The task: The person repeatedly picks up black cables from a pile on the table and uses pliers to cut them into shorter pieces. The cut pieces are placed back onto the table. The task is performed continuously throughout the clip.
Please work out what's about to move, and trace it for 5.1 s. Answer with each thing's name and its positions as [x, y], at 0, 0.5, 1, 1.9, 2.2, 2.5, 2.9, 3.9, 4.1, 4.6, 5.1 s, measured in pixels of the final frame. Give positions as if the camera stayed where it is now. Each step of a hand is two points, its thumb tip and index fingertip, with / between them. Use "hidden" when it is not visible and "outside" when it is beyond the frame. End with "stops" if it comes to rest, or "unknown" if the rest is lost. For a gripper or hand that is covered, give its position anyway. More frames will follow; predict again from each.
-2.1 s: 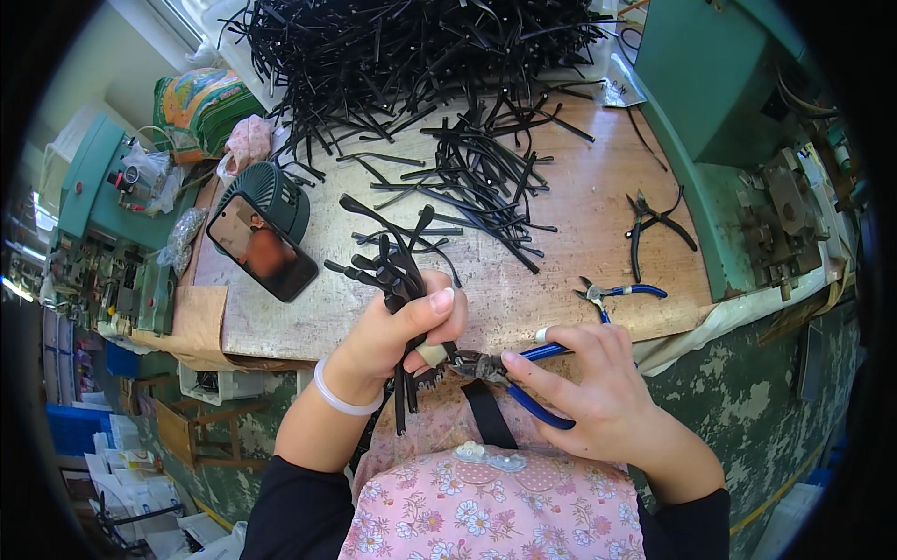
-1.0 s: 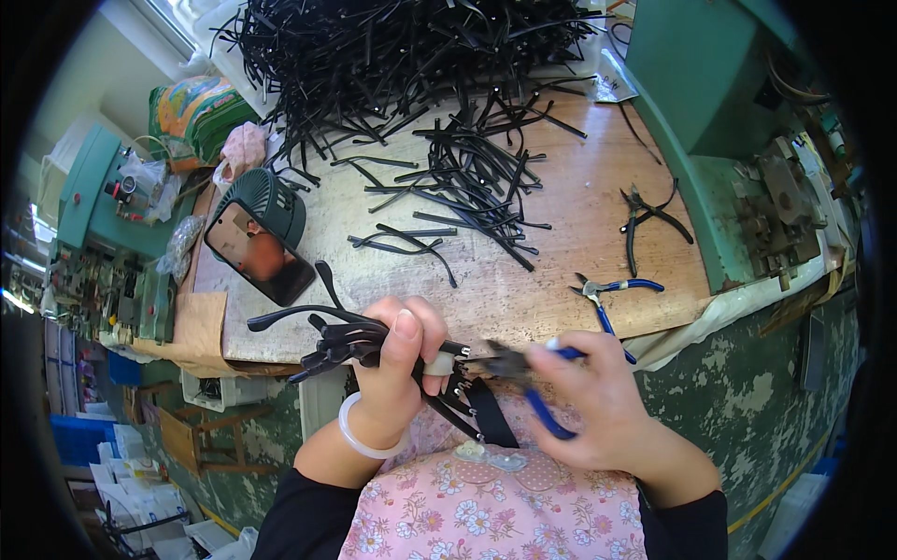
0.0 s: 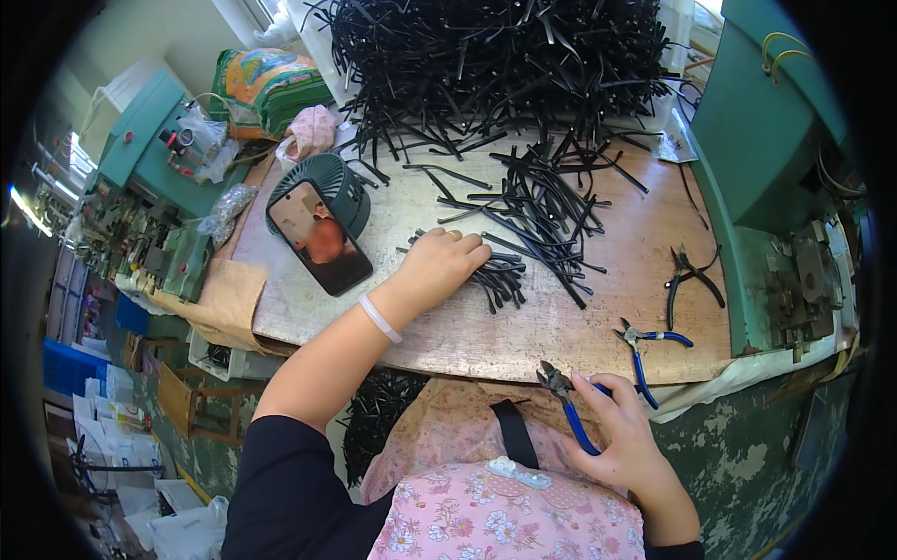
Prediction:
blue-handled cutting pliers: [566, 392] [566, 383] [549, 399] [545, 408] [585, 426] [548, 399] [543, 405] [541, 408] [544, 408] [553, 407] [544, 412]
large bunch of black plastic strips: [479, 267] [466, 289] [470, 323] [452, 343] [455, 328] [409, 297] [484, 256] [475, 324] [476, 325] [455, 359] [436, 408]
left hand: [467, 264]/[477, 255] [480, 265]/[486, 305] [476, 295]/[489, 341] [442, 324]/[477, 357] [441, 303]/[476, 340] [412, 260]/[430, 272] [474, 267]/[480, 242] [496, 315]/[488, 342] [494, 319]/[489, 345] [478, 358]/[475, 364] [458, 405]/[461, 396]
right hand: [566, 444]/[574, 378] [564, 435]/[578, 358] [564, 448]/[554, 390] [562, 453]/[552, 392] [562, 472]/[585, 399] [553, 443]/[554, 387] [552, 451]/[549, 395] [558, 452]/[547, 396] [563, 449]/[552, 396] [565, 448]/[553, 397] [559, 460]/[546, 402]

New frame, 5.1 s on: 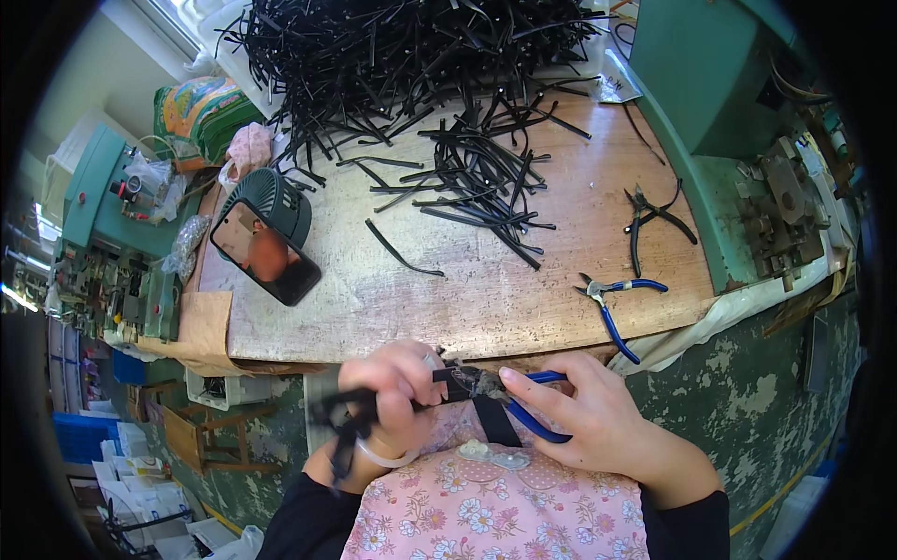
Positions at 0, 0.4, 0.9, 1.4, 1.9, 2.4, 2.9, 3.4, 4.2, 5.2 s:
blue-handled cutting pliers: [506, 388] [516, 382] [506, 392] [513, 362] [509, 383] [510, 379] [505, 387] [511, 378] [520, 375] [509, 371]
large bunch of black plastic strips: [367, 403] [365, 356] [395, 266] [409, 274] [402, 290] [356, 332] [360, 400] [358, 351] [433, 224] [408, 287]
left hand: [383, 398]/[396, 387] [374, 344]/[398, 350] [374, 270]/[397, 246] [396, 230]/[444, 248] [406, 247]/[414, 296] [363, 308]/[386, 334] [329, 377]/[374, 379] [342, 320]/[382, 333] [448, 237]/[442, 220] [414, 252]/[428, 297]
right hand: [536, 435]/[501, 378] [537, 431]/[517, 366] [531, 435]/[506, 375] [530, 412]/[516, 345] [535, 426]/[509, 370] [538, 426]/[507, 370] [534, 432]/[504, 374] [530, 420]/[515, 355] [534, 422]/[521, 357] [540, 407]/[504, 356]

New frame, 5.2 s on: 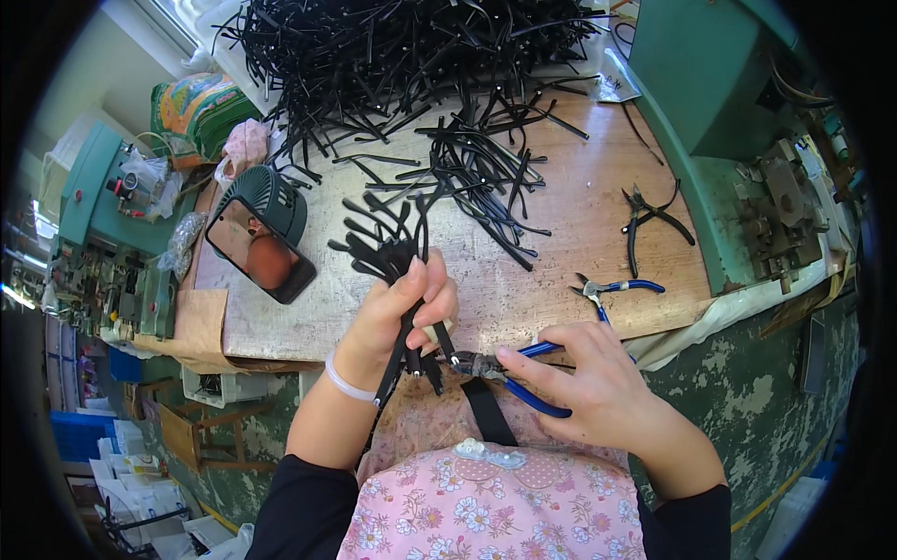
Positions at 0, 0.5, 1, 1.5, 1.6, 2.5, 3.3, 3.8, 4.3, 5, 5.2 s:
blue-handled cutting pliers: [505, 371] [509, 375] [517, 382] [535, 367] [541, 363] [541, 373] [561, 402] [559, 146] [501, 152] [492, 195] [484, 193]
large bunch of black plastic strips: [404, 286] [359, 407] [363, 320] [337, 265] [307, 268] hidden hidden hidden hidden hidden hidden
small bunch of black plastic strips: hidden hidden hidden hidden hidden hidden hidden hidden [406, 160] [462, 266] [413, 281]
left hand: [410, 251]/[424, 296] [372, 424]/[387, 385] [359, 288]/[397, 310] [366, 239]/[368, 241] [343, 240]/[348, 245] [376, 414]/[367, 389] [522, 392]/[537, 383] [402, 200]/[396, 205] [410, 161]/[409, 175] [462, 289]/[464, 276] [425, 289]/[435, 293]
right hand: [535, 407]/[500, 356] [535, 423]/[505, 362] [532, 428]/[513, 359] [544, 414]/[536, 347] [546, 414]/[542, 345] [559, 379]/[547, 363] [562, 414]/[559, 393] [573, 162]/[560, 133] [496, 163]/[501, 142] [492, 214]/[493, 185] [484, 212]/[483, 179]

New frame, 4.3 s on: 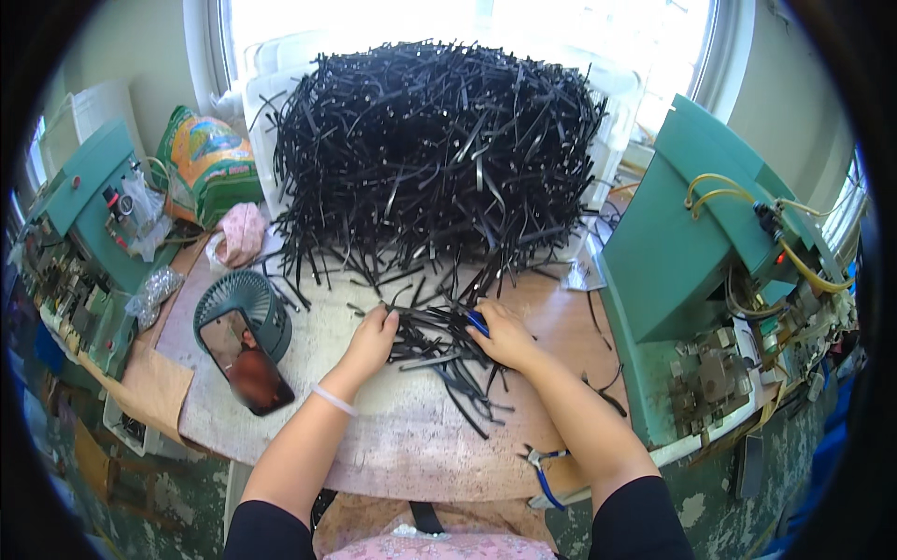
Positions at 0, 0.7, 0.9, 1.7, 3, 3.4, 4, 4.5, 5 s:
blue-handled cutting pliers: [474, 319] [460, 358] [454, 357] [522, 444] [480, 482] [486, 364] [461, 342] [494, 405] [456, 484]
small bunch of black plastic strips: [390, 308] [431, 424] [385, 427] [396, 437] [381, 459] [379, 460] [401, 471] [390, 469] [354, 435]
left hand: [395, 312]/[388, 321] [429, 444]/[430, 431] [397, 437]/[401, 439] [392, 433]/[405, 436] [385, 450]/[393, 452] [382, 452]/[393, 456] [405, 473]/[413, 475] [394, 460]/[398, 464] [355, 425]/[365, 461]
right hand: [468, 329]/[476, 309] [457, 375]/[462, 349] [451, 373]/[456, 345] [511, 448]/[517, 436] [486, 476]/[485, 463] [489, 381]/[492, 356] [465, 351]/[457, 330] [477, 422]/[476, 401] [452, 525]/[450, 459]

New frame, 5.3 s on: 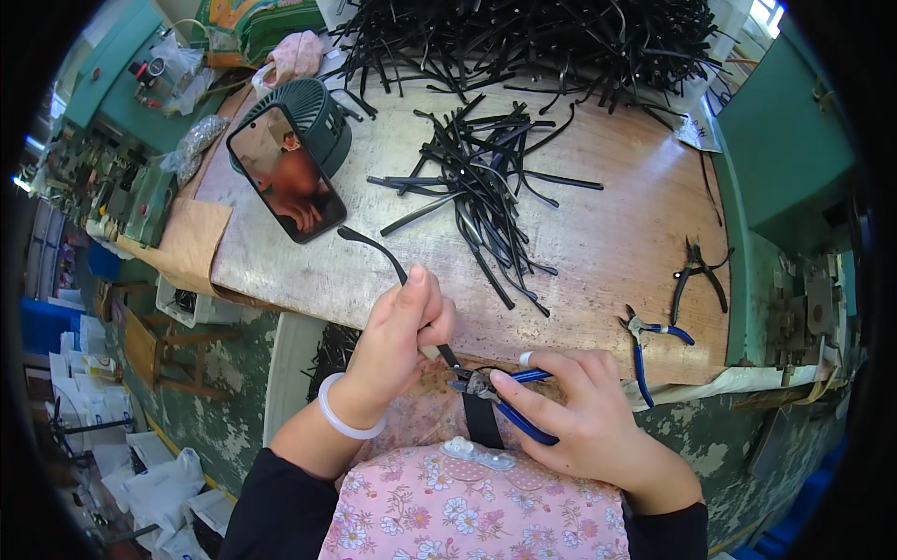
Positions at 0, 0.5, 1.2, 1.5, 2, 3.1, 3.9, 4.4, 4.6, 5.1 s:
blue-handled cutting pliers: [499, 392] [504, 388] [506, 370] [515, 366] [518, 366] [583, 321] [511, 373] [518, 373] [512, 370] [517, 364]
small bunch of black plastic strips: [409, 287] [413, 280] [347, 371] [369, 295] [393, 278] [434, 239] [411, 266] [359, 374] [364, 380] [383, 282]
left hand: [412, 262]/[418, 327] [414, 251]/[419, 322] [329, 364]/[393, 367] [351, 270]/[399, 322] [376, 253]/[413, 317] [408, 196]/[466, 201] [430, 234]/[416, 310] [351, 351]/[408, 377] [349, 335]/[402, 372] [386, 247]/[409, 321]
right hand: [524, 424]/[499, 375] [535, 424]/[504, 374] [524, 415]/[505, 357] [528, 409]/[512, 352] [544, 406]/[518, 352] [603, 371]/[580, 309] [539, 418]/[513, 361] [536, 421]/[517, 360] [530, 417]/[512, 360] [527, 409]/[518, 350]

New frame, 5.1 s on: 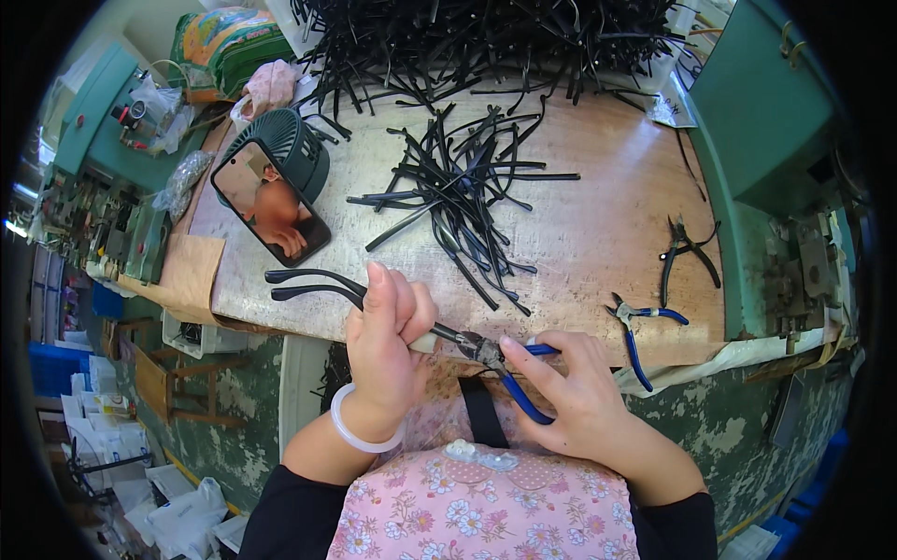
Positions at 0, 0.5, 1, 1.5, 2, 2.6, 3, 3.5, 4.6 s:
blue-handled cutting pliers: [505, 363] [498, 381] [540, 364] [511, 372] [505, 372] [503, 373] [508, 382] [525, 399] [503, 382]
small bunch of black plastic strips: [364, 297] [464, 158] [472, 190] [402, 274] [355, 328] [350, 313] [378, 278] [573, 196] [408, 286]
left hand: [363, 264]/[393, 331] [472, 165]/[460, 158] [485, 196]/[487, 186] [418, 250]/[414, 311] [352, 303]/[393, 344] [345, 277]/[386, 335] [403, 248]/[437, 276] [552, 192]/[556, 185] [438, 270]/[424, 327]
right hand: [521, 406]/[502, 349] [516, 419]/[496, 365] [536, 422]/[541, 339] [530, 415]/[513, 356] [531, 416]/[502, 362] [522, 427]/[506, 361] [522, 424]/[505, 367] [527, 442]/[515, 385] [533, 424]/[504, 369]

